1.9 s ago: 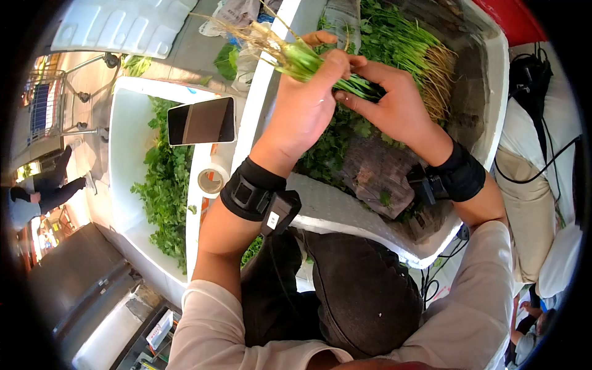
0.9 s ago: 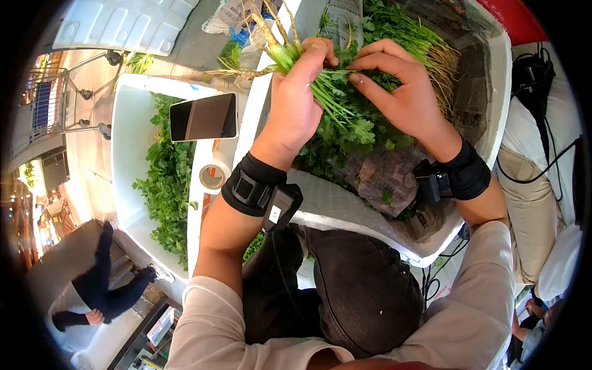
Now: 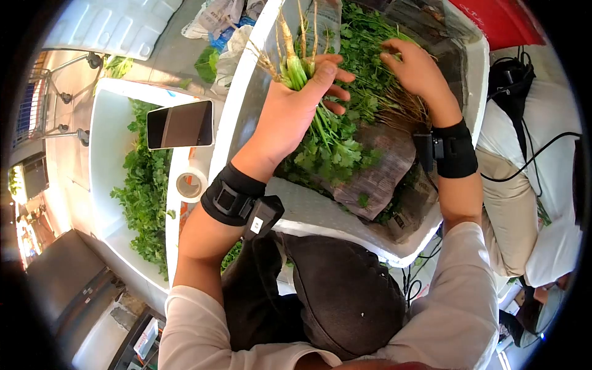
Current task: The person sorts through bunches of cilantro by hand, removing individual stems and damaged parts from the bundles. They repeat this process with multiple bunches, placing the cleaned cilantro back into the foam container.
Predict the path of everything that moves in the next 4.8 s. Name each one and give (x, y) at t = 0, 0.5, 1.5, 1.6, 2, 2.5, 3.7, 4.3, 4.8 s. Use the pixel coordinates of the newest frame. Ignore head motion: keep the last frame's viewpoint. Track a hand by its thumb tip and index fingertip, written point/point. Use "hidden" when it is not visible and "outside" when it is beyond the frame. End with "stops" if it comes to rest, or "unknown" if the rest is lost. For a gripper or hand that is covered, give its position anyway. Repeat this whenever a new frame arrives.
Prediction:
bunch of cilantro with roots: (314, 106) (295, 92) (289, 113) (293, 114) (296, 123) (297, 123) (316, 109) (318, 115) (319, 116)
single cilantro plant with root: hidden hidden (339, 88) (339, 87) (370, 48) (369, 113) hidden hidden hidden
left hand: (329, 59)/(346, 67) (308, 51)/(303, 32) (282, 46)/(298, 63) (290, 50)/(301, 67) (307, 57)/(317, 75) (322, 61)/(330, 68) (324, 66)/(321, 66) (321, 64)/(317, 75) (319, 67)/(320, 72)
right hand: (384, 50)/(385, 39) (378, 80)/(375, 71) (345, 87)/(335, 76) (341, 82)/(333, 69) (383, 20)/(389, 8) (355, 55)/(346, 36) (337, 82)/(329, 49) (344, 83)/(336, 69) (346, 89)/(336, 73)

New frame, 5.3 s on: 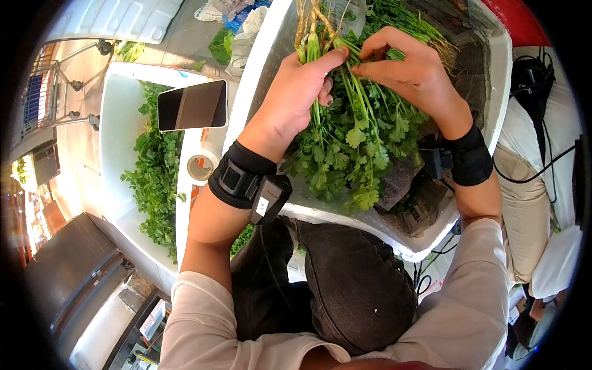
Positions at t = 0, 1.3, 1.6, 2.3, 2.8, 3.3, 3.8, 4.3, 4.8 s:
bunch of cilantro with roots: (340, 102) (344, 102) (351, 107) (346, 102) (341, 101) (343, 100) (344, 103) (351, 108) (344, 103)
left hand: (345, 52)/(346, 53) (353, 54)/(357, 56) (366, 64)/(363, 69) (355, 56)/(355, 67) (339, 45)/(341, 53) (340, 46)/(342, 48) (344, 47)/(345, 54) (361, 60)/(360, 67) (343, 47)/(344, 55)
right hand: (371, 72)/(364, 66) (367, 54)/(365, 40) (376, 46)/(369, 34) (376, 46)/(371, 28) (367, 68)/(354, 35) (369, 70)/(362, 53) (366, 65)/(364, 55) (387, 35)/(377, 24) (372, 72)/(364, 46)

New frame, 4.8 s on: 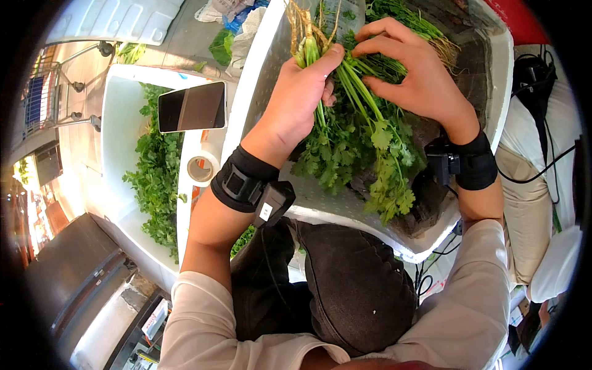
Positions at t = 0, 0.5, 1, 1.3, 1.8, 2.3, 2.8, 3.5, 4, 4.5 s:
bunch of cilantro with roots: (342, 104) (341, 103) (346, 103) (348, 106) (367, 126) (350, 103) (346, 100) (349, 102) (348, 103) (354, 109)
left hand: (340, 47)/(342, 55) (338, 49)/(343, 59) (344, 50)/(347, 63) (348, 52)/(351, 64) (390, 94)/(383, 94) (344, 46)/(363, 53) (333, 42)/(354, 45) (342, 45)/(348, 51) (346, 53)/(349, 61) (353, 58)/(356, 73)
right hand: (370, 72)/(361, 46) (362, 65)/(355, 52) (367, 69)/(361, 58) (367, 60)/(362, 49) (399, 23)/(396, 11) (387, 29)/(384, 16) (369, 62)/(357, 45) (368, 65)/(359, 50) (368, 65)/(366, 59) (369, 56)/(365, 41)

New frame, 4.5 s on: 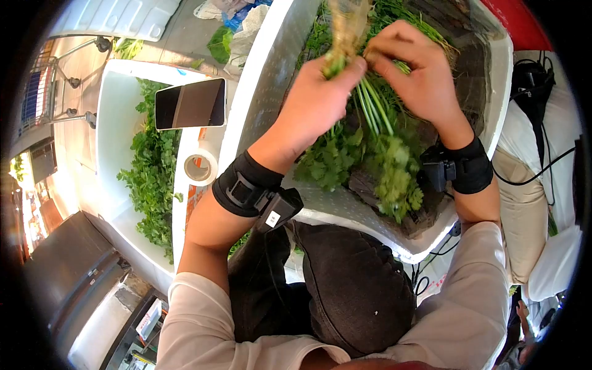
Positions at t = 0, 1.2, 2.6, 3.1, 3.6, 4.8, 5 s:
bunch of cilantro with roots: (357, 109) (354, 97) (351, 100) (342, 84) (341, 85) (348, 97) (344, 93)
left hand: (358, 57)/(360, 73) (354, 44)/(360, 43) (349, 44)/(351, 57) (313, 26)/(333, 27) (311, 26)/(330, 18) (348, 46)/(363, 46) (335, 38)/(349, 37)
right hand: (373, 56)/(371, 41) (366, 63)/(362, 41) (397, 24)/(400, 19) (382, 55)/(359, 49) (375, 84)/(361, 71) (374, 71)/(375, 59) (374, 83)/(369, 72)

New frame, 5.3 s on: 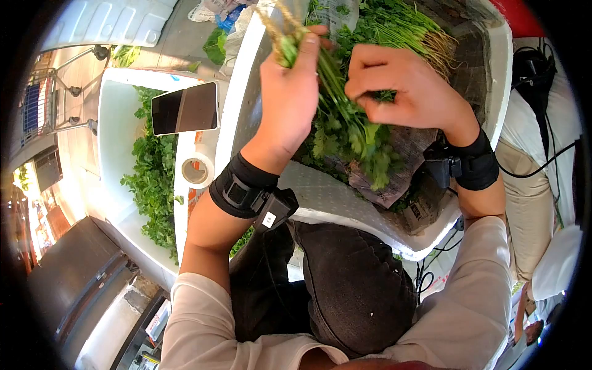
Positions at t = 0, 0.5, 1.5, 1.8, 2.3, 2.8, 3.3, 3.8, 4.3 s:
bunch of cilantro with roots: (329, 91) (329, 82) (316, 65) (315, 69) (325, 62) (323, 60) (314, 59) (336, 79) (343, 89)
left hand: (309, 32)/(321, 28) (299, 25)/(319, 20) (290, 19)/(310, 34) (311, 28)/(308, 35) (323, 48)/(317, 30) (333, 52)/(309, 42) (322, 42)/(296, 37) (354, 71)/(351, 6) (364, 93)/(362, 19)
right hand: (368, 100)/(356, 90) (358, 47)/(348, 30) (335, 101)/(335, 38) (331, 105)/(335, 55) (351, 74)/(350, 43) (373, 67)/(356, 30) (349, 75)/(344, 23) (364, 62)/(358, 46) (361, 85)/(356, 65)

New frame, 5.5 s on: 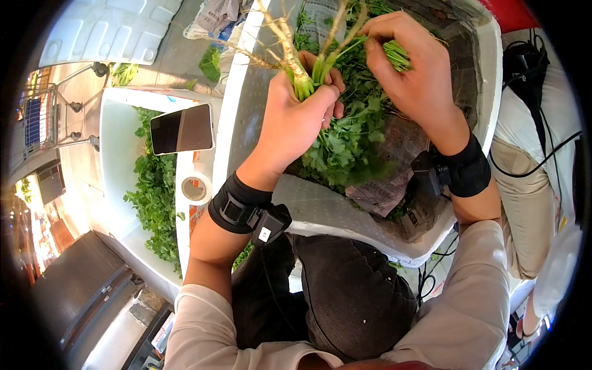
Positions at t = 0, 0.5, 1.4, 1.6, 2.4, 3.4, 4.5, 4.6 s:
bunch of cilantro with roots: (322, 106) (317, 115) (304, 112) (298, 112) (296, 113) (295, 107) (300, 96) (306, 96)
left hand: (333, 83)/(325, 74) (335, 97)/(332, 87) (310, 60)/(316, 54) (312, 67)/(308, 72) (310, 65)/(305, 75) (314, 65)/(306, 72) (321, 68)/(314, 75) (328, 75)/(316, 70)
right hand: (370, 41)/(369, 29) (408, 14)/(413, 10) (418, 79)/(413, 73) (415, 79)/(411, 73) (387, 63)/(385, 61) (391, 9)/outside (348, 39)/(342, 8) (341, 55)/(332, 17)

